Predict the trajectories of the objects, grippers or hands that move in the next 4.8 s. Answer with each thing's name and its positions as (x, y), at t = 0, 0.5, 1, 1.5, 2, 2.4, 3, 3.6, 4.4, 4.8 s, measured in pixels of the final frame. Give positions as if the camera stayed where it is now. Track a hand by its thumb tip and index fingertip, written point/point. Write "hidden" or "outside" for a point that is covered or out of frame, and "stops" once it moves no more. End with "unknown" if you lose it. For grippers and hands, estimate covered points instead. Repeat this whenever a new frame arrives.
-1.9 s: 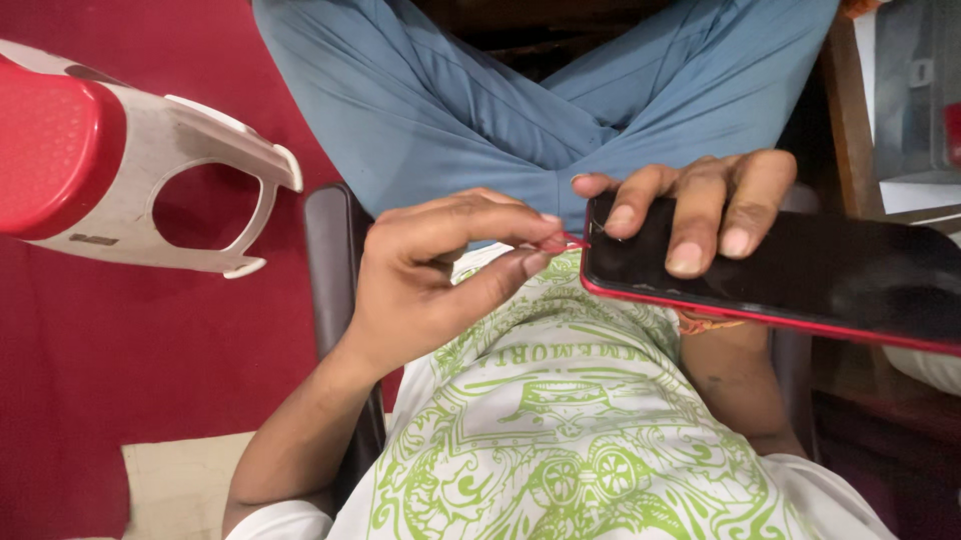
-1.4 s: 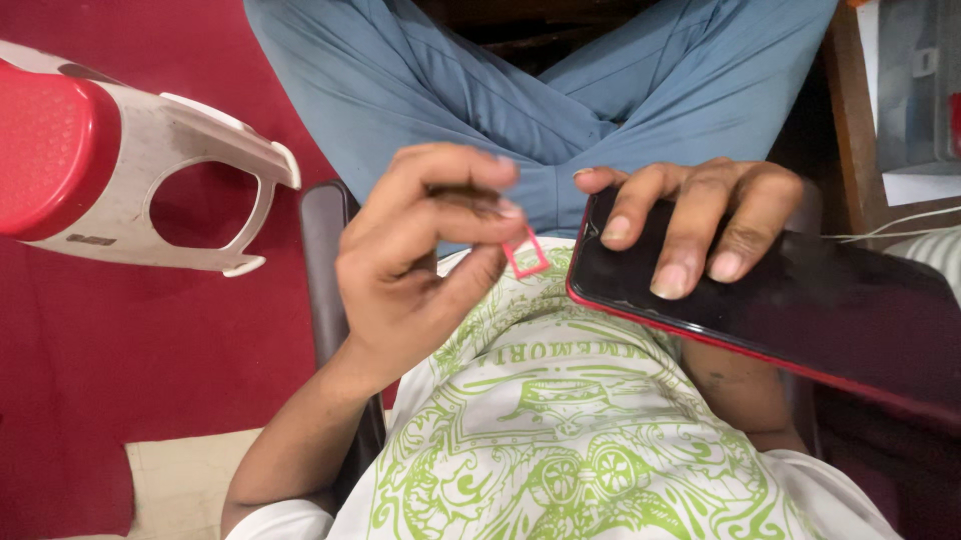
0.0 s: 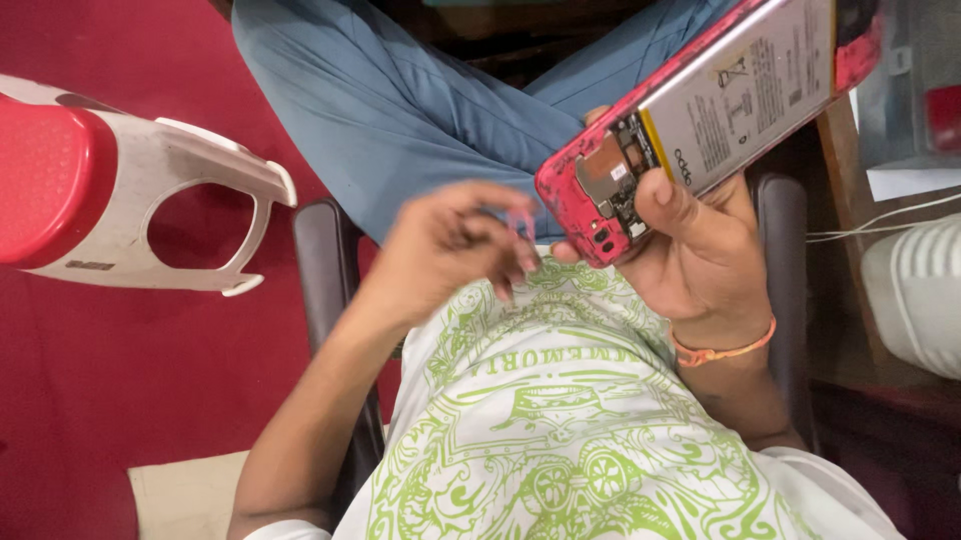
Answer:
red smartphone without back cover: (713, 117) (746, 128) (727, 137) (807, 221) (793, 243) (794, 246) (768, 153) (756, 116) (744, 100) (744, 96)
small red SIM tray: (521, 233) (534, 239) (554, 248) (591, 265) (592, 259) (582, 226) (567, 181) (540, 133) stops
left hand: (510, 248)/(529, 205) (565, 323)/(578, 301) (557, 319)/(572, 301) (595, 290)/(579, 222) (601, 280)/(579, 219) (626, 281)/(611, 229) (564, 200)/(548, 120) (541, 157)/(518, 90) (546, 159)/(521, 82) (549, 162)/(525, 90)
right hand: (662, 180)/(633, 127) (727, 176)/(673, 118) (736, 226)/(674, 134) (746, 254)/(725, 215) (704, 277)/(719, 217) (700, 275)/(726, 224) (673, 226)/(662, 176) (647, 180)/(631, 146) (649, 161)/(628, 135) (655, 161)/(645, 114)

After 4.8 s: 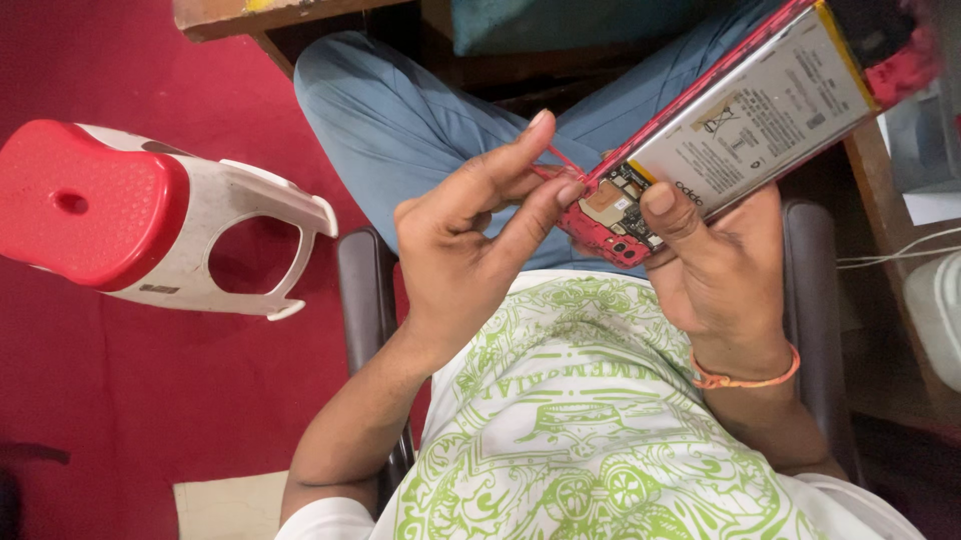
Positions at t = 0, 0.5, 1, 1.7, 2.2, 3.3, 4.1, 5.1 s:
red smartphone without back cover: (743, 127) (748, 134) (753, 158) (753, 129) (749, 130) (615, 275) (619, 272) (626, 244)
small red SIM tray: (559, 165) (564, 177) (565, 202) (564, 199) (555, 193) (530, 203) (534, 206) hidden
left hand: (566, 191)/(542, 130) (568, 195)/(546, 131) (572, 207)/(543, 177) (569, 200)/(562, 149) (551, 193)/(536, 158) (534, 210)/(518, 176) (556, 215)/(536, 172) (623, 242)/(585, 133)
right hand: (662, 188)/(654, 145) (664, 200)/(652, 162) (660, 222)/(650, 188) (663, 203)/(663, 163) (673, 205)/(678, 165) (595, 220)/(614, 293) (588, 251)/(606, 303) (594, 256)/(615, 266)

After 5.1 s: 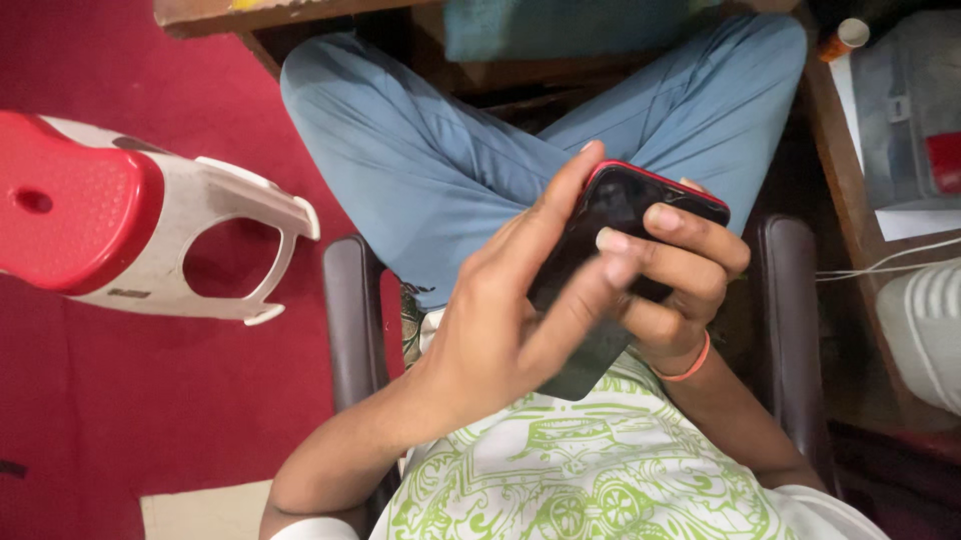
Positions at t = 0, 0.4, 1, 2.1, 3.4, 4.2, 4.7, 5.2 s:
red smartphone without back cover: (616, 270) (662, 249) (654, 265) (596, 134) (704, 222) (730, 222) (746, 235) (687, 256)
left hand: (615, 271)/(580, 162) (678, 365)/(599, 186) (656, 333)/(619, 180) (554, 186)/(536, 85) (589, 248)/(599, 259) (608, 287)/(611, 281) (632, 314)/(622, 314) (592, 282)/(589, 284)
right hand: (582, 278)/(603, 290) (630, 265)/(659, 268) (622, 260)/(651, 282) (630, 232)/(617, 186) (723, 221)/(714, 186) (754, 211)/(746, 185) (743, 237)/(738, 175) (662, 269)/(697, 201)

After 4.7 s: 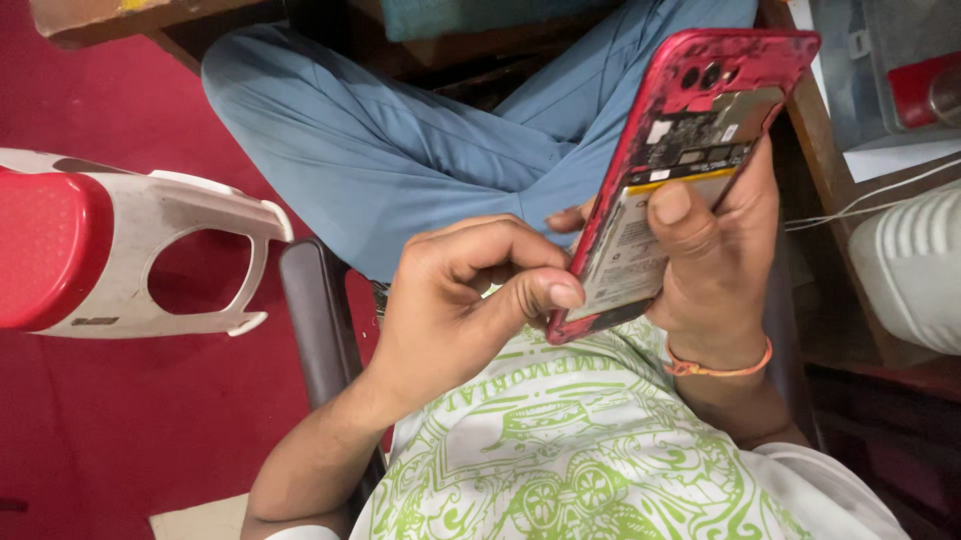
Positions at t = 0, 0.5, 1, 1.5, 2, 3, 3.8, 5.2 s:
red smartphone without back cover: (679, 187) (623, 217) (592, 229) (578, 222) (607, 221) (634, 219) (641, 225) (634, 240)
left hand: (572, 285)/(566, 286) (527, 255)/(529, 258) (503, 201)/(483, 186) (465, 196)/(481, 170) (518, 224)/(517, 204) (538, 256)/(532, 240) (535, 240)/(539, 224) (534, 284)/(533, 271)
right hand: (671, 190)/(669, 125) (597, 234)/(630, 158) (553, 245)/(597, 172) (563, 233)/(589, 169) (592, 224)/(613, 162) (626, 224)/(645, 141) (621, 232)/(671, 163) (644, 243)/(641, 169)

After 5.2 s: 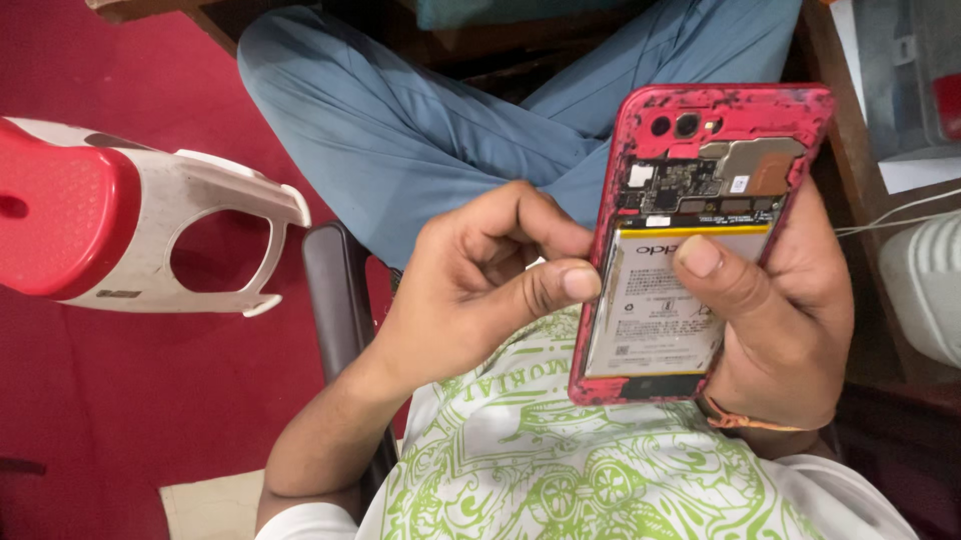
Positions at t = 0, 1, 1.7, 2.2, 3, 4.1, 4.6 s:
red smartphone without back cover: (691, 240) (693, 242) (694, 235) (660, 250) (629, 263) (638, 262) (637, 256)
left hand: (579, 279)/(577, 266) (579, 282)/(577, 269) (611, 269)/(573, 220) (585, 252)/(528, 225) (567, 264)/(525, 227) (575, 274)/(533, 210) (549, 258)/(533, 207)
right hand: (702, 244)/(702, 164) (704, 250)/(704, 168) (671, 249)/(728, 167) (629, 266)/(689, 178) (634, 272)/(647, 192) (656, 268)/(638, 194) (653, 265)/(640, 189)

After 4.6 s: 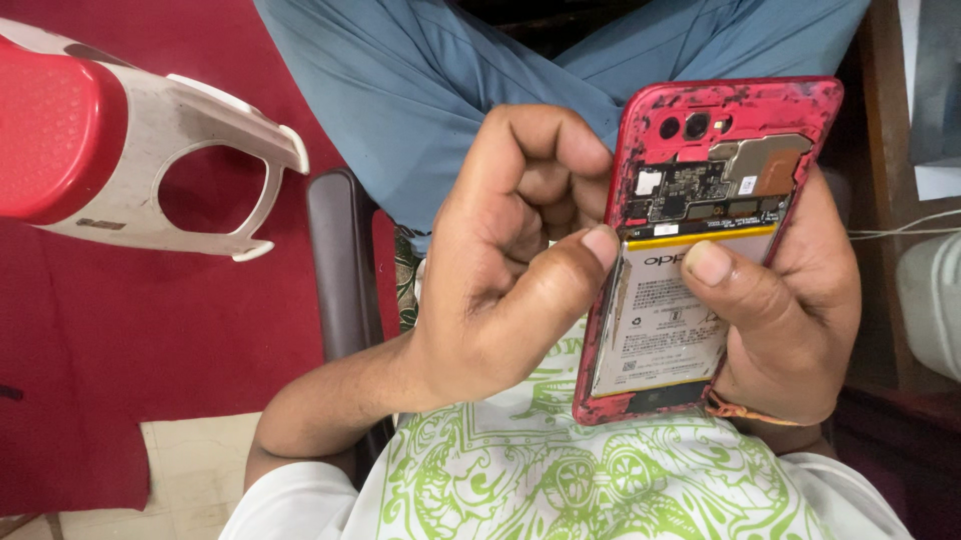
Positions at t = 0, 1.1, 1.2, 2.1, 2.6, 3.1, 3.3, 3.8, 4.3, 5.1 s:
red smartphone without back cover: (698, 245) (721, 266) (728, 267) (722, 242) (720, 174) (721, 185) (728, 186) (734, 210) (759, 243) (771, 253)
left hand: (598, 238)/(587, 179) (596, 228)/(609, 169) (598, 228)/(617, 171) (629, 269)/(618, 180) (696, 316)/(689, 194) (705, 328)/(688, 207) (708, 332)/(693, 212) (652, 280)/(647, 208) (650, 269)/(654, 225) (652, 247)/(654, 223)
right hand: (715, 256)/(703, 169) (692, 277)/(766, 188) (703, 288)/(817, 187) (749, 254)/(765, 154) (686, 213)/(660, 127) (675, 212)/(654, 129) (682, 215)/(661, 135) (754, 248)/(751, 138) (766, 255)/(810, 186) (770, 269)/(843, 198)

